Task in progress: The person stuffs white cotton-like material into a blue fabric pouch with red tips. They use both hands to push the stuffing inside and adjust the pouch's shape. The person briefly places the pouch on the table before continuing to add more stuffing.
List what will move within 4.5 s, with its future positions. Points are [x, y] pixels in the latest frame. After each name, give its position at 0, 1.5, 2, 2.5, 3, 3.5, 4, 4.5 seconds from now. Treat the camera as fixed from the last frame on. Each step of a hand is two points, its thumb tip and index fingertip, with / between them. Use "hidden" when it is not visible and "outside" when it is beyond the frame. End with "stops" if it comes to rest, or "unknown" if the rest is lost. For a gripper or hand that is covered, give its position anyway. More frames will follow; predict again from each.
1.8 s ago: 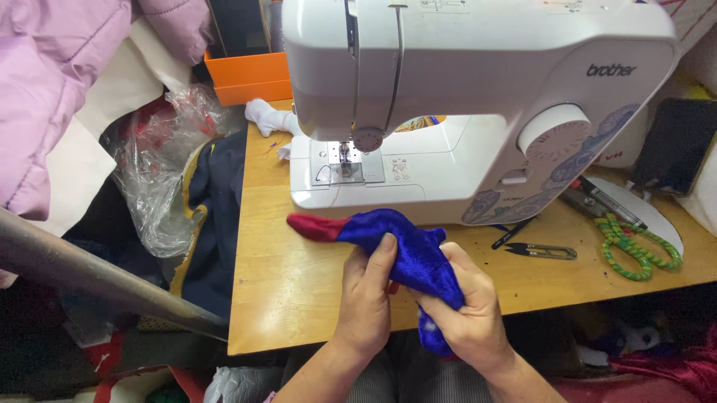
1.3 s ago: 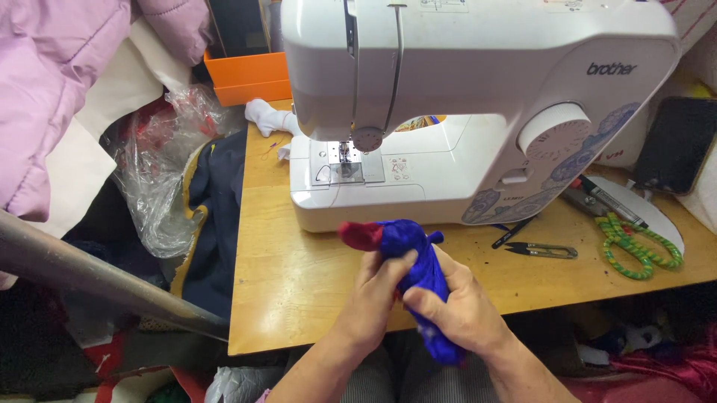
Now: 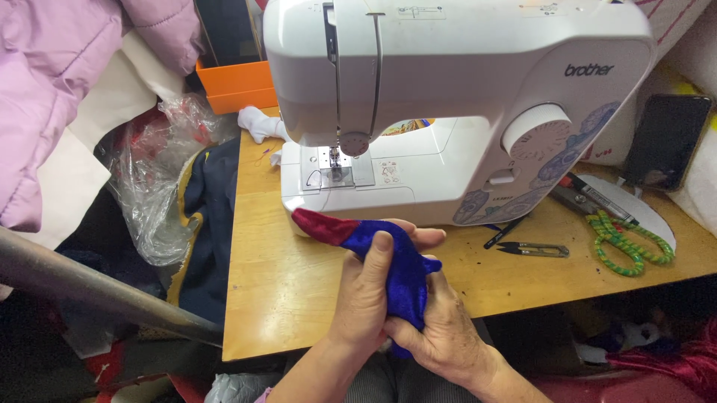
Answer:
blue fabric pouch with red tips: [404, 272] [427, 300] [425, 261] [422, 263] [420, 258] [417, 257] [431, 257] [416, 279]
left hand: [385, 233]/[411, 232] [438, 274]/[449, 281] [410, 242]/[410, 219] [412, 225]/[414, 242] [416, 239]/[428, 244] [393, 228]/[407, 244] [419, 240]/[438, 238] [390, 225]/[406, 235]
right hand: [387, 321]/[403, 269] [420, 307]/[386, 268] [398, 274]/[420, 236] [411, 293]/[433, 243] [410, 288]/[407, 239] [404, 284]/[416, 230] [419, 286]/[404, 225] [411, 304]/[399, 305]

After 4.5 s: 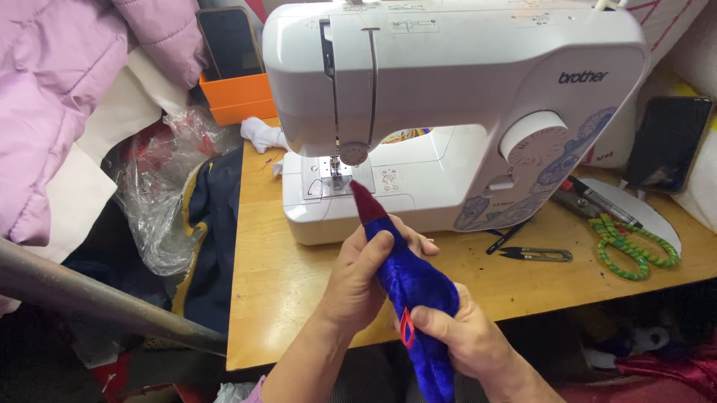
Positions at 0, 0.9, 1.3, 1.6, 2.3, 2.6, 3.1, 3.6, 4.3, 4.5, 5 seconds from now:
blue fabric pouch with red tips: [417, 287] [440, 288] [441, 290] [442, 290] [444, 291] [451, 298] [436, 271] [426, 272] [427, 261] [408, 271] [426, 273]
left hand: [390, 234]/[407, 243] [441, 259]/[470, 276] [406, 228]/[436, 249] [396, 224]/[439, 251] [441, 244]/[473, 240] [464, 262]/[486, 280] [407, 232]/[386, 193] [410, 217]/[400, 200] [417, 238]/[427, 226] [381, 202]/[403, 228] [429, 234]/[452, 258]
right hand: [413, 312]/[401, 313] [419, 300]/[405, 258] [429, 326]/[441, 301] [432, 326]/[449, 278] [428, 338]/[421, 263] [433, 333]/[410, 274] [413, 294]/[409, 288] [416, 290]/[414, 278] [428, 273]/[412, 269] [392, 288]/[409, 303] [415, 293]/[387, 227]

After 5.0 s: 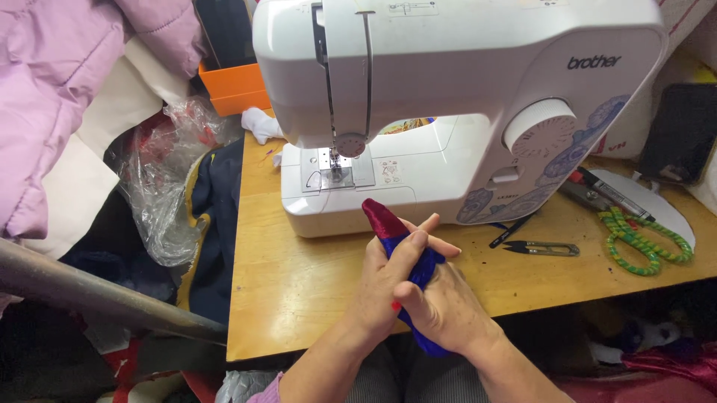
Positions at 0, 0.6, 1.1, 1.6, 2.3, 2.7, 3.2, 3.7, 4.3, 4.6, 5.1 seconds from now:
blue fabric pouch with red tips: [421, 270] [404, 262] [415, 259] [427, 260] [436, 271] [430, 276] [433, 292] [426, 283] [432, 289] [446, 282] [442, 285]
left hand: [425, 229]/[449, 255] [375, 205]/[405, 219] [403, 207]/[416, 209] [417, 229]/[442, 238] [404, 201]/[451, 234] [393, 203]/[412, 221] [439, 238]/[431, 258] [398, 212]/[427, 235] [423, 225]/[462, 275] [450, 233]/[482, 260] [432, 215]/[477, 254]
right hand: [408, 292]/[383, 222] [394, 317]/[399, 267] [402, 283]/[400, 265] [424, 279]/[395, 245] [430, 282]/[428, 265] [416, 289]/[414, 264] [428, 339]/[395, 250] [407, 295]/[403, 321] [421, 329]/[400, 242] [427, 294]/[408, 240] [417, 296]/[419, 309]

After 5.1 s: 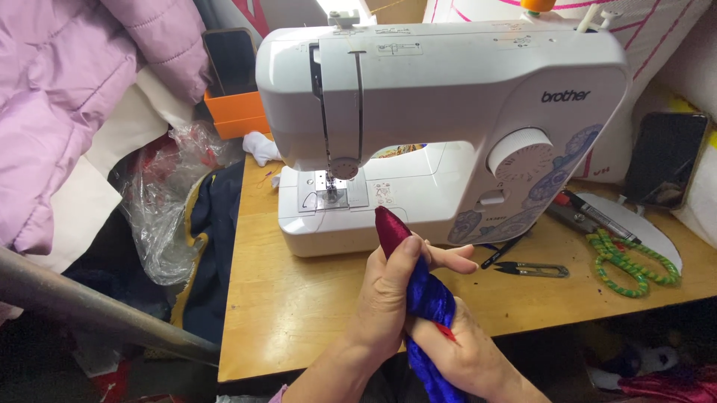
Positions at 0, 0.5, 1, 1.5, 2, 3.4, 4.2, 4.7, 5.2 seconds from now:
blue fabric pouch with red tips: [429, 302] [431, 295] [427, 291] [419, 305] [406, 321] [423, 319] [413, 305] [413, 298] [384, 304]
left hand: [417, 235]/[460, 272] [437, 233]/[457, 281] [417, 214]/[429, 245] [434, 243]/[423, 267] [427, 267]/[414, 285] [387, 259]/[379, 250] [371, 247]/[396, 262] [317, 241]/[329, 219] [310, 253]/[303, 237]
right hand: [406, 314]/[408, 328] [406, 306]/[408, 361] [421, 312]/[422, 321] [398, 350]/[398, 367] [380, 361]/[382, 389] [425, 305]/[395, 340] [410, 309]/[380, 325] [426, 325]/[404, 299] [412, 342]/[403, 321]

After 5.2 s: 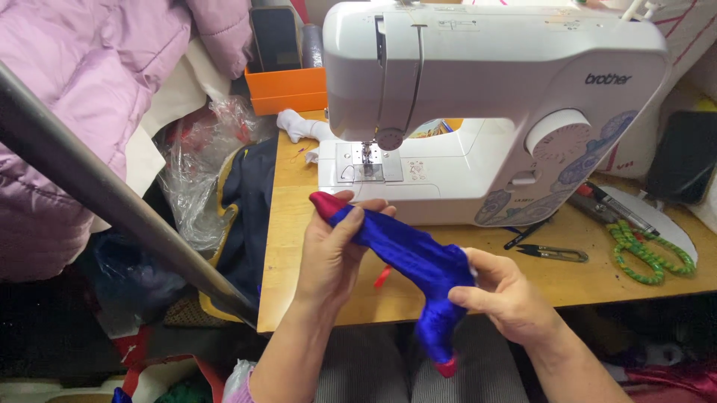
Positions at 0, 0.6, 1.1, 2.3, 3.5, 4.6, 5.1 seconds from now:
blue fabric pouch with red tips: [426, 263] [397, 274] [408, 267] [424, 254] [416, 257] [377, 255] [407, 268]
left hand: [361, 212]/[352, 198] [444, 263]/[438, 203] [397, 257]/[415, 255] [420, 276]/[415, 250] [434, 279]/[426, 253] [445, 262]/[417, 268] [519, 250]/[486, 221]
right hand: [450, 299]/[441, 281] [410, 249]/[418, 239] [439, 249]/[445, 248] [427, 277]/[437, 264] [459, 272]/[456, 251] [452, 238]/[454, 241] [463, 244]/[493, 225]

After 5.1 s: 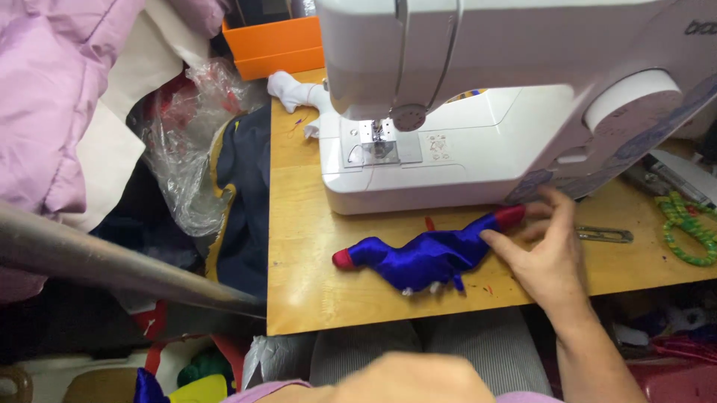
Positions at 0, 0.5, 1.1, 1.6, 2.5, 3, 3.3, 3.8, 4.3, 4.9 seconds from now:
blue fabric pouch with red tips: [428, 257] [423, 269] [425, 257] [417, 252] [425, 240] [421, 248] [420, 251] [423, 247] [413, 238] [417, 238]
right hand: [493, 231]/[529, 208] [440, 293]/[442, 267] [449, 279]/[444, 272] [450, 261]/[444, 257] [471, 247]/[467, 242] [436, 274]/[446, 256] [444, 260]/[442, 259] [442, 255]/[448, 258] [432, 248]/[440, 246] [432, 242]/[426, 238]

